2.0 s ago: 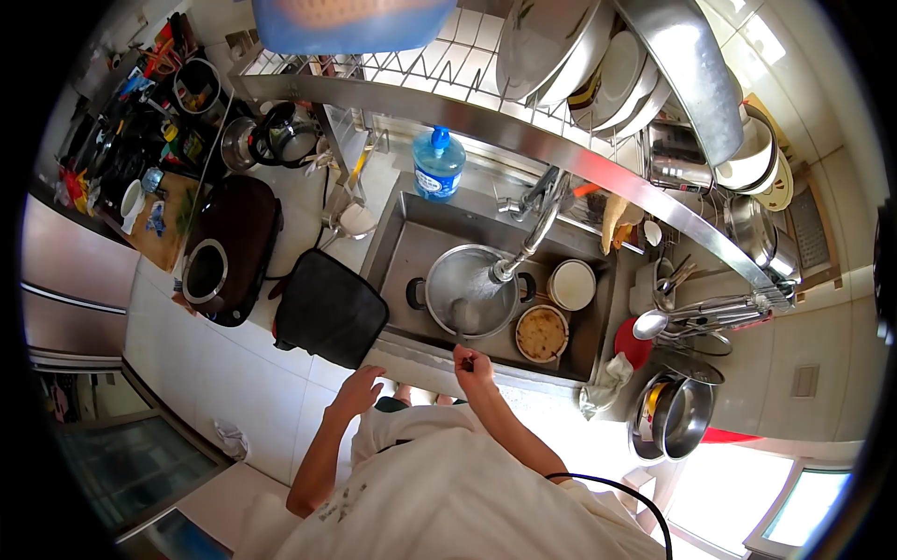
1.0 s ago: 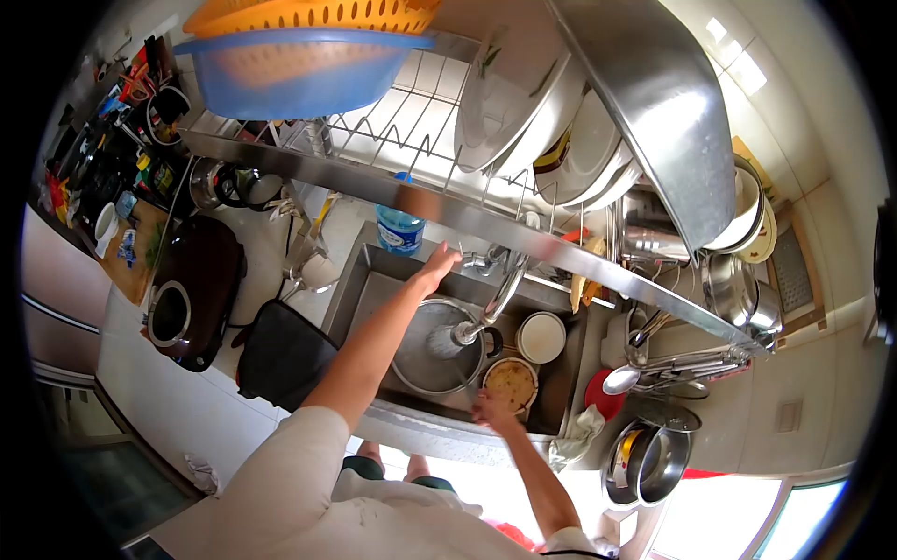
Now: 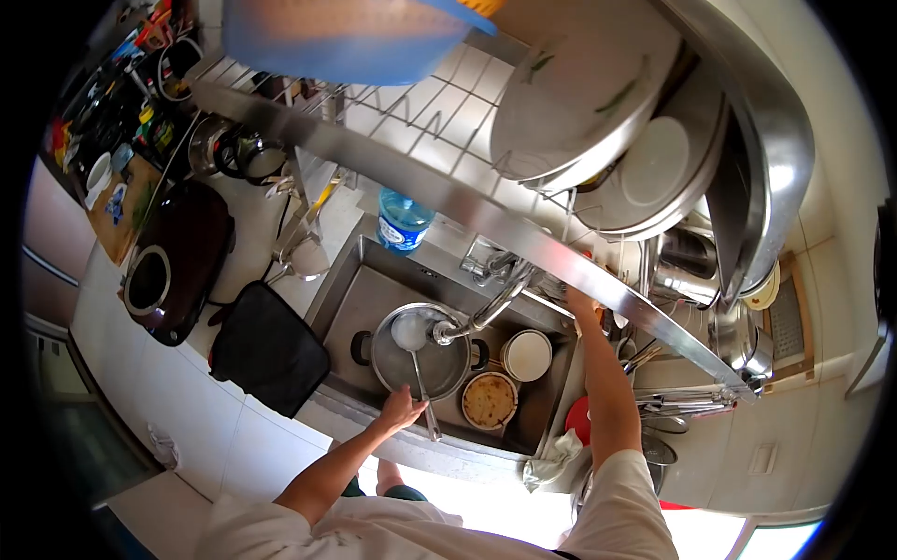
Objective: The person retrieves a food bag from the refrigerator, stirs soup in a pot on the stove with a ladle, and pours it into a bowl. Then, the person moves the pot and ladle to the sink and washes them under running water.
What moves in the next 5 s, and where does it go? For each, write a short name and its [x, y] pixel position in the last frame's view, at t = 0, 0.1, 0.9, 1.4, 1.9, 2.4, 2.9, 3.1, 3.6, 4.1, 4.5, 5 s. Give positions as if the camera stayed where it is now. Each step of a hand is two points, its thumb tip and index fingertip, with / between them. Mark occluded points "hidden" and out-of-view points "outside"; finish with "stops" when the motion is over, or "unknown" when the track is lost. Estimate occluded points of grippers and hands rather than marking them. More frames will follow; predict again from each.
steel ladle: [416, 365] [416, 365] [394, 374] [375, 368] [374, 361] [376, 357] [375, 359] [377, 362] [375, 359] [378, 351] stops
steel wool scrubber: hidden hidden [427, 355] [405, 339] [402, 334] [414, 348] [406, 332] [395, 339] [398, 352] [387, 378] [423, 367] [392, 373]
left hand: [428, 405]/[408, 394] [436, 402]/[411, 388] [402, 391]/[410, 398] [389, 395]/[386, 394] [385, 390]/[383, 390] [383, 387]/[386, 381] [379, 385]/[383, 380] [384, 388]/[388, 383] [382, 386]/[384, 382] [381, 385]/[387, 378] [384, 402]/[381, 377] [387, 405]/[380, 382]
right hand: [564, 274]/[571, 268] [589, 267]/[586, 262] [428, 358]/[427, 348] [400, 345]/[403, 345] [404, 340]/[402, 336] [419, 356]/[417, 348] [408, 338]/[405, 332] [400, 337]/[398, 330] [406, 348]/[402, 344] [397, 377]/[394, 368] [419, 373]/[421, 363] [394, 361]/[395, 360]

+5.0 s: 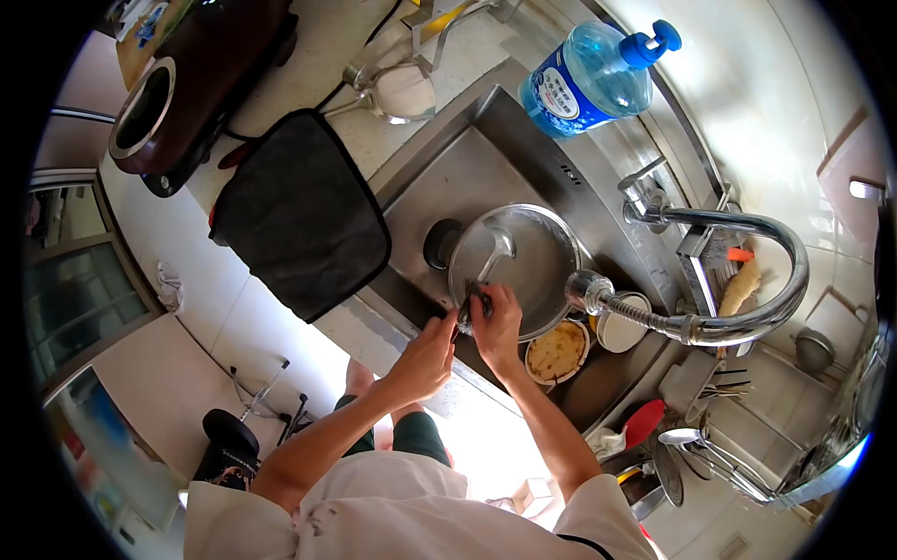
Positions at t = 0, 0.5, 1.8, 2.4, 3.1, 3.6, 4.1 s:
steel ladle: [485, 272] [484, 283] [486, 336] [480, 355] [455, 316] [460, 306] [479, 325]
steel wool scrubber: [476, 301] [514, 241] [511, 264] [510, 280] [514, 288] [501, 282] [484, 256]
left hand: [454, 347]/[455, 310] [444, 350]/[449, 314] [407, 391]/[425, 358] [401, 404]/[416, 375] [411, 392]/[415, 361] [428, 382]/[430, 348] [419, 385]/[432, 351]
right hand: [486, 285]/[487, 283] [523, 242]/[525, 235] [514, 260]/[510, 263] [517, 284]/[512, 280] [519, 283]/[517, 278] [521, 260]/[515, 258] [494, 246]/[490, 247]

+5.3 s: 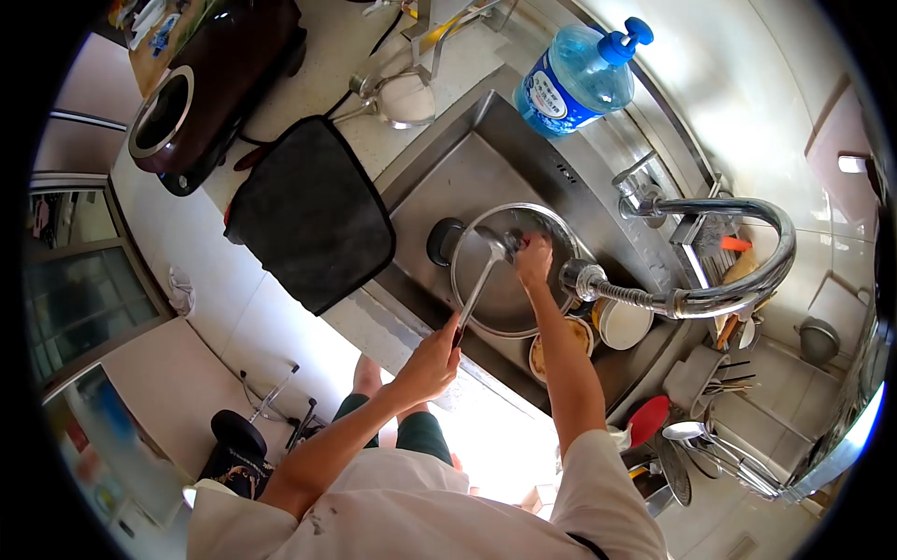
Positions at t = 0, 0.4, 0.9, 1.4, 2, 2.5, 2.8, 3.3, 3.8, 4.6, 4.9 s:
steel ladle: [479, 283] [479, 296] [447, 280] [435, 207] [445, 205] [459, 192] [454, 182] [454, 156] [467, 159] [459, 161] [444, 160]
steel pot with black handles: [516, 270] [516, 270] [516, 270] [516, 270] [516, 272] [507, 287] [500, 282] [498, 279] [499, 283] [499, 280] [494, 276]
steel wool scrubber: [514, 241] [490, 261] [505, 274] [516, 284] [547, 239] hidden hidden hidden hidden hidden hidden
left hand: [459, 351]/[457, 314] [446, 352]/[449, 317] [398, 362]/[398, 332] [421, 248]/[423, 236] [460, 231]/[460, 228] [457, 257]/[458, 246] [440, 249]/[441, 235] [440, 238]/[441, 223] [445, 250]/[446, 234] [437, 248]/[438, 233] [428, 243]/[429, 227]
right hand: [524, 242]/[529, 236] [508, 264]/[501, 250] [510, 297]/[508, 290] [517, 287]/[521, 276] [541, 256]/[547, 248] [462, 320]/[454, 306] [524, 317]/[524, 309] [499, 308]/[497, 303] [483, 317]/[485, 311] [437, 269]/[433, 254] [503, 322]/[505, 314]

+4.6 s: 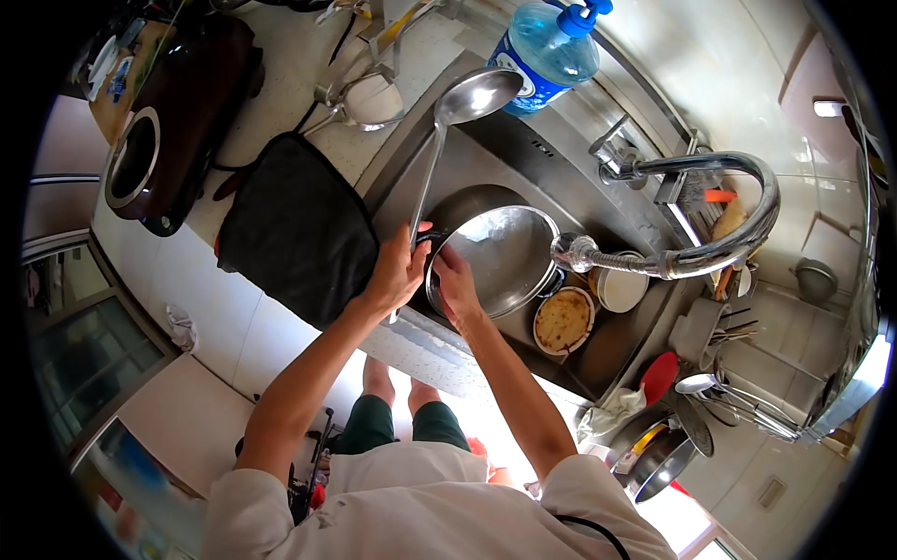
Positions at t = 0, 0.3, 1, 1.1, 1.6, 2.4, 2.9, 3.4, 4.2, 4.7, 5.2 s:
steel ladle: [435, 154] [419, 155] [432, 154] [424, 160] [419, 171] [427, 189] [433, 210] [432, 213] [425, 211] stops
steel pot with black handles: [492, 263] [488, 260] [488, 259] [486, 257] [487, 262] [489, 264] [489, 259] [489, 257] [495, 250] stops
steel wool scrubber: hidden hidden hidden [481, 204] [466, 234] [436, 280] hidden hidden hidden [518, 226] [495, 255]
left hand: [427, 243]/[425, 227] [417, 238]/[415, 223] [415, 236]/[412, 223] [412, 237]/[407, 223] [412, 241]/[407, 228] [419, 249]/[410, 243] [414, 263]/[411, 249] [417, 262]/[413, 248] stops
right hand: [430, 262]/[423, 249] [502, 303]/[502, 295] [452, 219]/[449, 216] [482, 215]/[480, 212] [470, 245]/[469, 238] [447, 277]/[448, 273] [455, 221]/[456, 218] [454, 221]/[451, 221] [455, 281]/[445, 268] [512, 237]/[514, 229] [521, 200]/[518, 198]

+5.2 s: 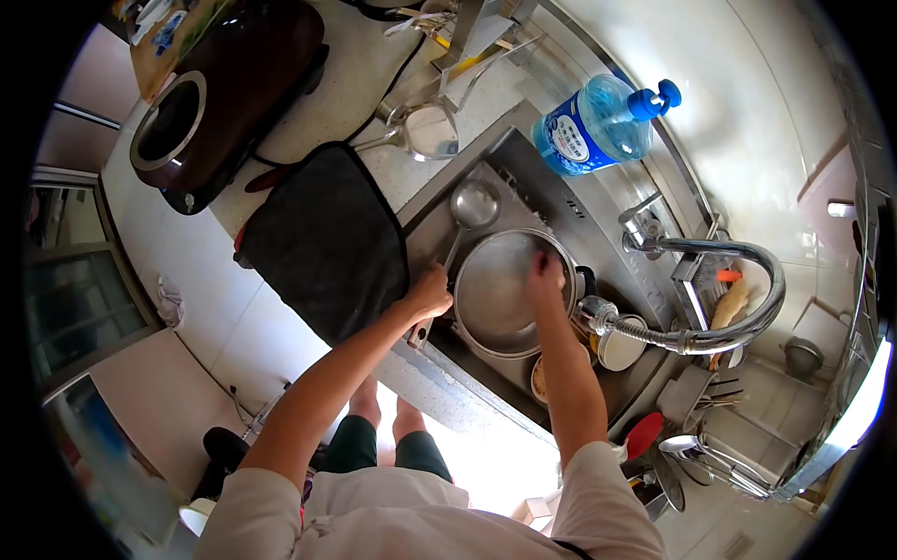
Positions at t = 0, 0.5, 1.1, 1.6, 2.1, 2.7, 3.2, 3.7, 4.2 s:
steel wool scrubber: [508, 301] [481, 326] [559, 244] [547, 293] hidden hidden hidden [482, 343] hidden
right hand: [543, 252]/[540, 251] [483, 326]/[479, 319] [560, 264]/[562, 238] [547, 308]/[547, 293] [527, 294]/[526, 287] [474, 300]/[469, 287] [510, 262]/[511, 254] [492, 341]/[489, 336] [533, 316]/[533, 311]

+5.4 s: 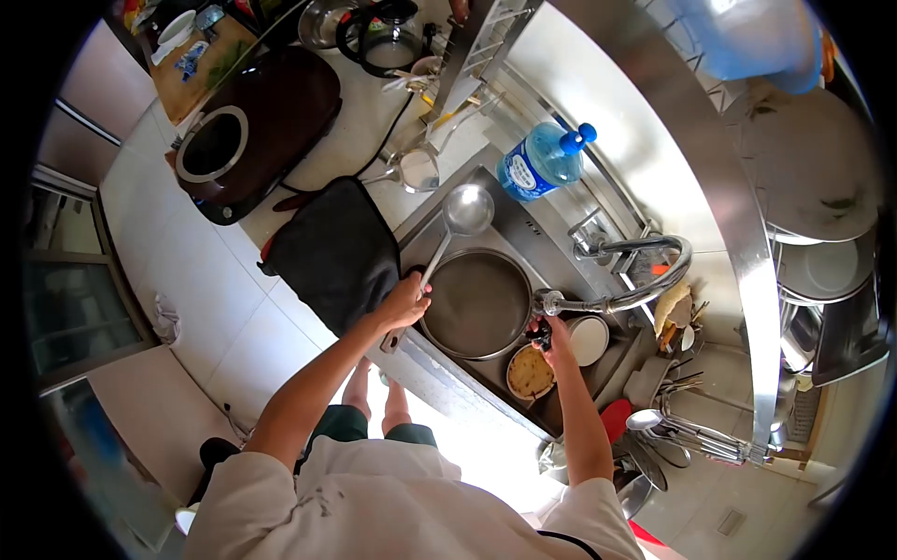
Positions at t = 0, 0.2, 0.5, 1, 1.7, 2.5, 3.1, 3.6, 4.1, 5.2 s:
steel ladle: [440, 252] [432, 268] [419, 280] [397, 278] [378, 282] [407, 300] [467, 333] [480, 337] [485, 338] [483, 324]
steel pot with black handles: [475, 304] [475, 303] [486, 314] [469, 301] [455, 298] [468, 284] [493, 297] stops
steel wool scrubber: [538, 335] [526, 344] hidden hidden hidden [509, 337] [581, 244] [541, 270] [501, 297] [497, 304]
left hand: [428, 299]/[421, 288] [416, 321]/[408, 306] [399, 342]/[391, 327] [382, 345]/[369, 334] [366, 352]/[358, 338] [395, 365]/[388, 355] [456, 379]/[447, 374] [477, 366]/[471, 368] [479, 371]/[471, 370] [484, 342]/[481, 346]
right hand: [547, 310]/[539, 319] [533, 319]/[528, 329] [515, 331]/[513, 338] [452, 335]/[463, 339] [414, 341]/[429, 341] [523, 314]/[512, 325] [573, 247]/[592, 229] [539, 306]/[550, 280] [498, 309]/[507, 288] [497, 315]/[497, 296]

